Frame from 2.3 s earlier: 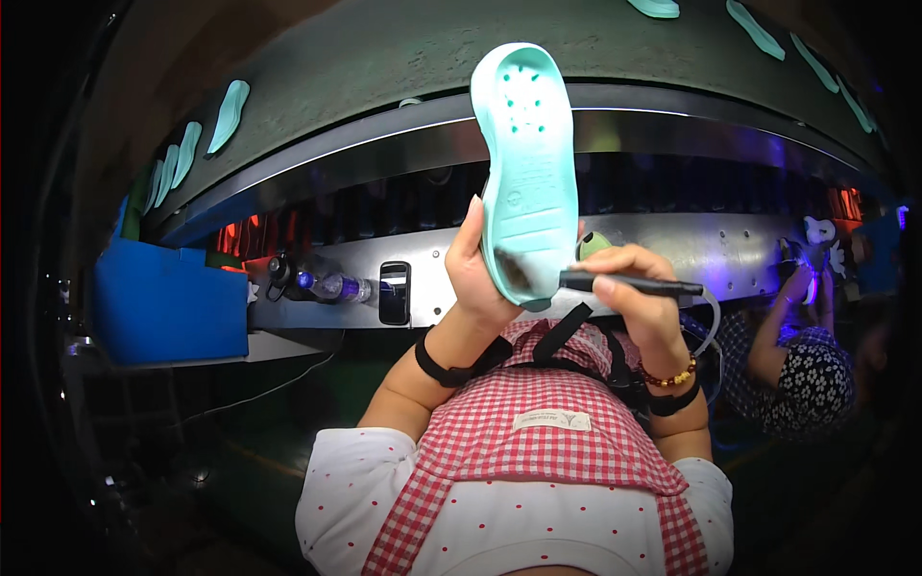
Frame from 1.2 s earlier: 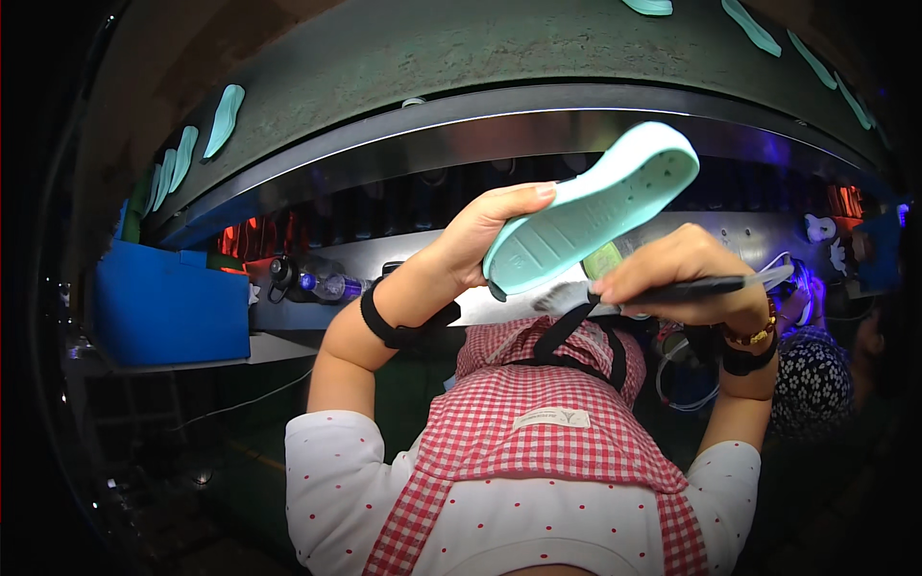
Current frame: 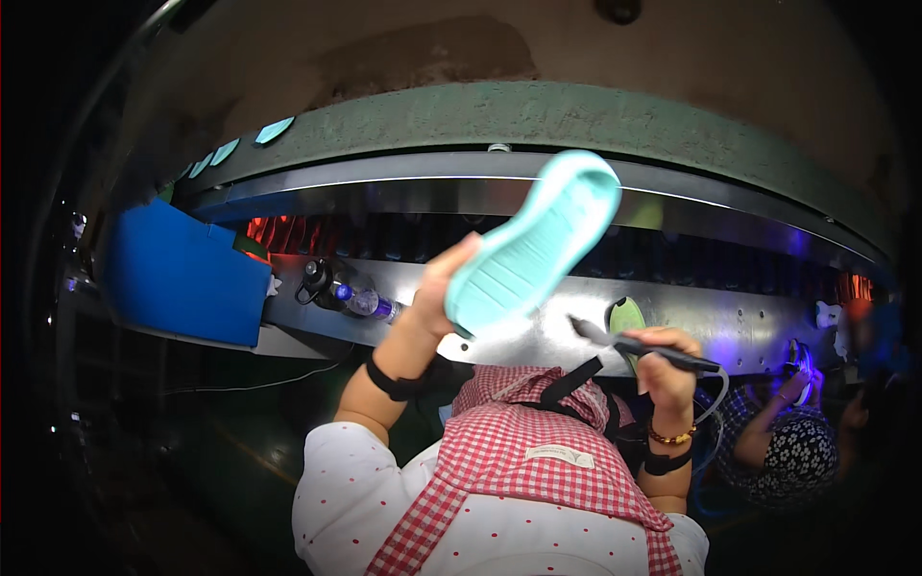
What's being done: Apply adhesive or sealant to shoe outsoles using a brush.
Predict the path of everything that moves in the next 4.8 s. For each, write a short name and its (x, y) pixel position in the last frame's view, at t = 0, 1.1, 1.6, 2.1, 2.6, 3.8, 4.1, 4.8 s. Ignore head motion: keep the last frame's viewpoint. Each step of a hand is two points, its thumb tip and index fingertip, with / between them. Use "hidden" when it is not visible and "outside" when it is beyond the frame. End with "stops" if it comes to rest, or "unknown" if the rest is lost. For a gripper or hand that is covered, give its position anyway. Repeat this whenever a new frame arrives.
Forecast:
black-handled glue brush with tube: (641, 348) (666, 337) (677, 283) (628, 267) (597, 335) (611, 323) (613, 313) (643, 337)
mint green shoe outsole: (533, 245) (336, 106) stops
mint green shoe outsole: hidden hidden (486, 179) (563, 275) (536, 280) (510, 225) (560, 217) (588, 302)
left hand: (467, 234)/(515, 238) (596, 104)/(582, 94) (439, 216)/(443, 187) (500, 233)/(586, 240) (489, 245)/(553, 246) (427, 210)/(526, 184) (506, 241)/(564, 228) (562, 272)/(586, 289)
right hand: (645, 359)/(643, 341) (663, 341)/(665, 329) (679, 288)/(675, 270) (629, 269)/(624, 252) (582, 342)/(579, 327) (611, 338)/(606, 320) (607, 320)/(602, 302) (640, 355)/(632, 336)

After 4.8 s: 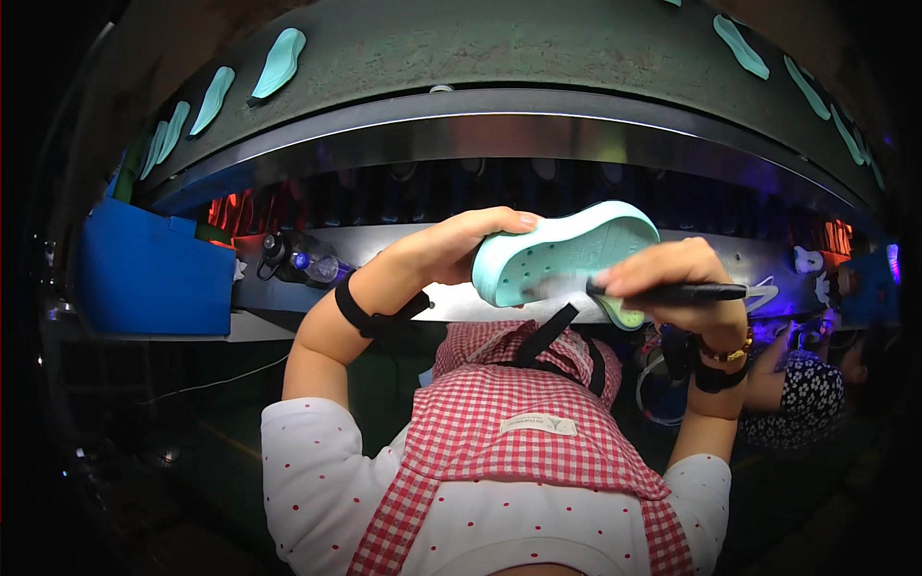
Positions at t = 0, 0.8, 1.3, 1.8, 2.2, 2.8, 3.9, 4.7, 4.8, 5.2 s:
black-handled glue brush with tube: (631, 291) (590, 262) (575, 330) (587, 274) (584, 280) (620, 305) (622, 254) (660, 242) (659, 232) (650, 234)
mint green shoe outsole: (565, 255) (520, 248) (496, 232) (490, 180) (520, 169) (561, 166) (570, 233) (337, 67) (295, 64) (295, 64)
left hand: (533, 221)/(561, 241) (448, 198)/(536, 191) (423, 194)/(512, 167) (429, 172)/(508, 151) (452, 184)/(524, 163) (486, 161)/(549, 161) (523, 206)/(559, 218) (297, 108)/(336, 80) (282, 134)/(327, 122) (467, 0)/outside
right hand: (628, 311)/(618, 289) (579, 279)/(575, 258) (566, 321)/(559, 301) (590, 284)/(582, 264) (574, 298)/(568, 276) (587, 331)/(579, 310) (617, 264)/(608, 244) (671, 249)/(667, 230) (666, 237)/(661, 221) (648, 235)/(642, 221)

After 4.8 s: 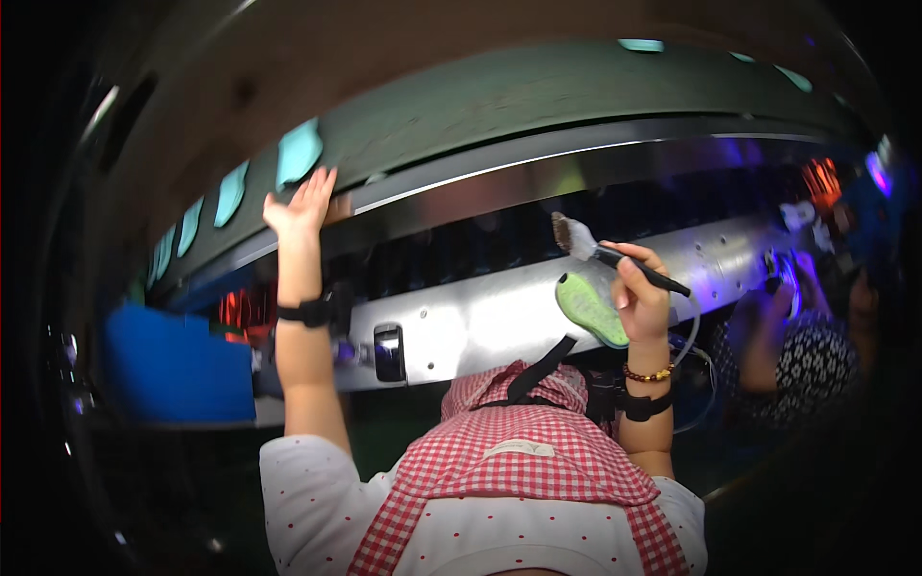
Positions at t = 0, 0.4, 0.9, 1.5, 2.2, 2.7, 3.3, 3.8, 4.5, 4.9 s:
black-handled glue brush with tube: (617, 259) (609, 262) (649, 256) (623, 236) (610, 295) (536, 257) (527, 298) (557, 304) (547, 313) (548, 347)
mint green shoe outsole: hidden hidden hidden (555, 41) (467, 273) (505, 300) (496, 298) (443, 260) (477, 231) (525, 243)
left hand: (268, 194)/(309, 181) (428, 57)/(399, 42) (528, 0)/outside (547, 56)/(542, 43) (425, 261)/(498, 259) (446, 268)/(514, 254) (432, 259)/(502, 248) (363, 261)/(458, 216) (430, 264)/(490, 235) (466, 256)/(510, 246)
right hand: (624, 263)/(618, 248) (608, 263)/(601, 251) (648, 253)/(640, 245) (621, 240)/(611, 229) (613, 304)/(608, 284) (528, 257)/(525, 246) (516, 308)/(512, 289) (548, 320)/(544, 303) (549, 317)/(541, 302) (543, 356)/(533, 337)

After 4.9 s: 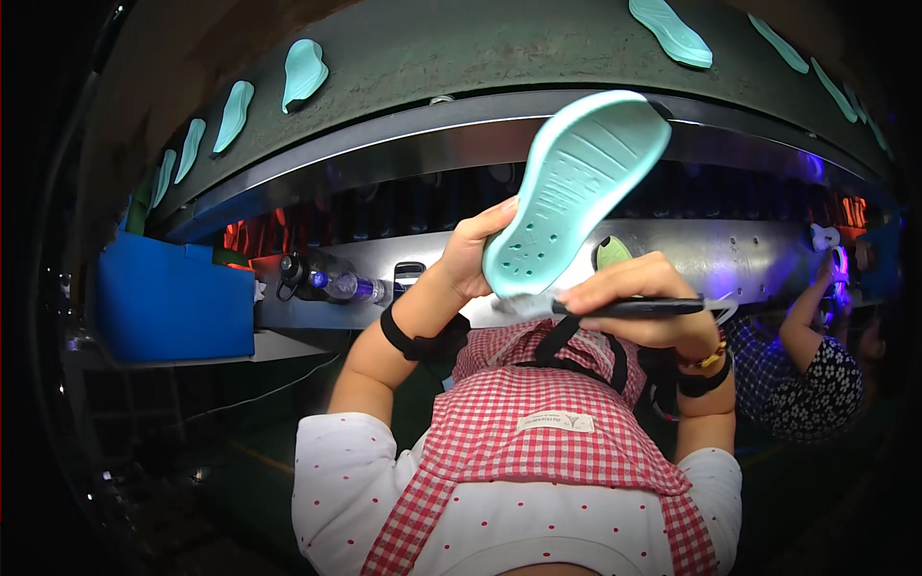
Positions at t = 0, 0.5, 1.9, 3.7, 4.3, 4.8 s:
black-handled glue brush with tube: (598, 307) (621, 285) (610, 269) (606, 293) (627, 297) (615, 281)
mint green shoe outsole: (573, 194) (566, 250) (502, 221) (598, 192) (580, 252) (561, 237)
left hand: (510, 204)/(556, 198) (529, 226)/(557, 233) (411, 195)/(502, 161) (527, 177)/(577, 180) (553, 230)/(580, 229) (534, 219)/(563, 219)
right hand: (591, 317)/(582, 295) (622, 306)/(609, 288) (602, 285)/(596, 262) (610, 312)/(601, 293) (634, 308)/(610, 306) (618, 292)/(599, 275)

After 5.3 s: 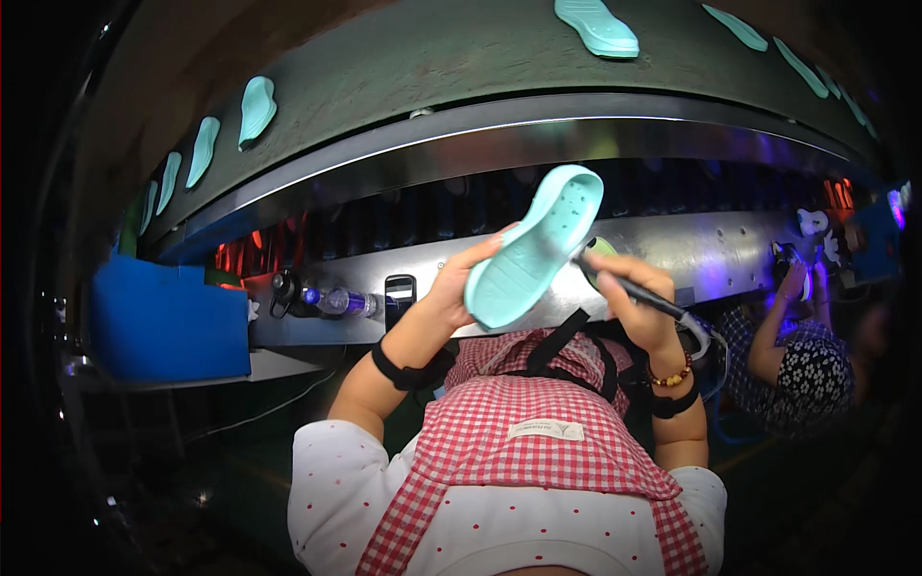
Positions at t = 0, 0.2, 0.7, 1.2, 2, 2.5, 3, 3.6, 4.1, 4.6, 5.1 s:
black-handled glue brush with tube: (622, 282) (655, 250) (646, 236) (648, 241) (677, 266) (582, 225) (590, 294) (608, 290) (592, 304) (595, 283) (618, 313)
mint green shoe outsole: (536, 248) (456, 137) (295, 69) stops
mint green shoe outsole: (598, 26) (598, 26) (598, 26) outside (525, 212) (536, 269) (518, 268) (507, 232) (477, 216) (557, 204) (563, 269)
left hand: (499, 241)/(534, 229) (375, 156)/(441, 139) (350, 37)/(374, 38) (506, 12)/outside (478, 240)/(527, 221) (476, 238)/(546, 228) (457, 238)/(530, 227) (439, 211)/(514, 195) (387, 215)/(476, 167) (497, 220)/(537, 212) (538, 256)/(555, 253)
right hand: (615, 277)/(607, 260) (664, 260)/(650, 242) (648, 235)/(632, 221) (641, 244)/(638, 221) (681, 271)/(679, 247) (573, 229)/(570, 214) (578, 296)/(572, 280) (591, 298)/(587, 277) (592, 313)/(585, 293) (584, 306)/(573, 284) (612, 322)/(596, 314)

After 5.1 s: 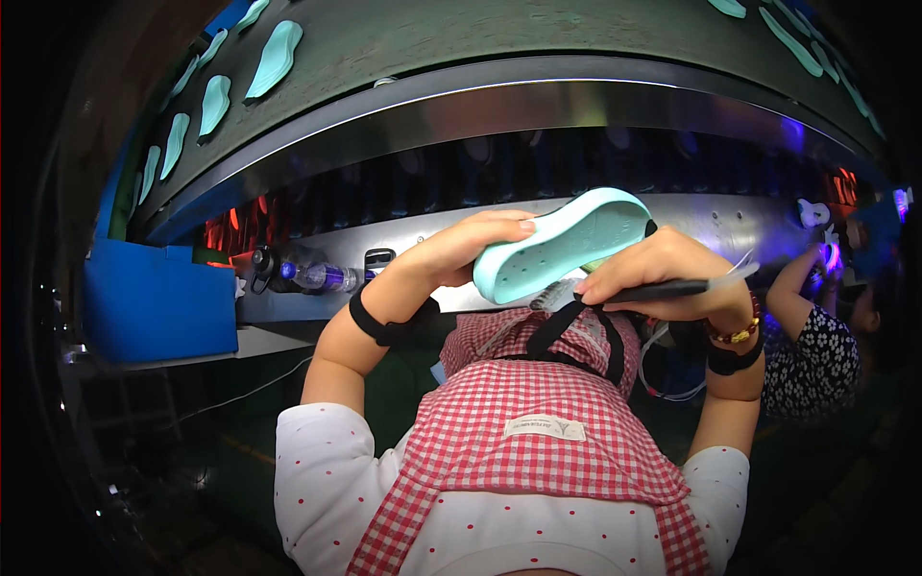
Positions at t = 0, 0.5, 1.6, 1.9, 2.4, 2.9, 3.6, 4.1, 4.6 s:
black-handled glue brush with tube: (622, 294) (618, 288) (620, 235) (620, 252) (586, 254) (594, 250) (584, 325) (597, 308) (619, 246)
mint green shoe outsole: (562, 245) (532, 226) (497, 202) (477, 188) (520, 152) (510, 125) (530, 123) (566, 228) (537, 219)
left hand: (533, 230)/(554, 228) (460, 188)/(514, 204) (411, 172)/(514, 139) (377, 169)/(491, 128) (432, 178)/(523, 145) (432, 162)/(506, 123) (444, 137)/(521, 118) (530, 193)/(559, 204) (506, 205)/(531, 203)
right hand: (615, 304)/(597, 294) (615, 304)/(606, 284) (591, 279)/(585, 254) (607, 288)/(603, 264) (594, 263)/(584, 242) (578, 279)/(570, 255) (582, 330)/(571, 308) (608, 309)/(585, 305) (623, 268)/(607, 247)

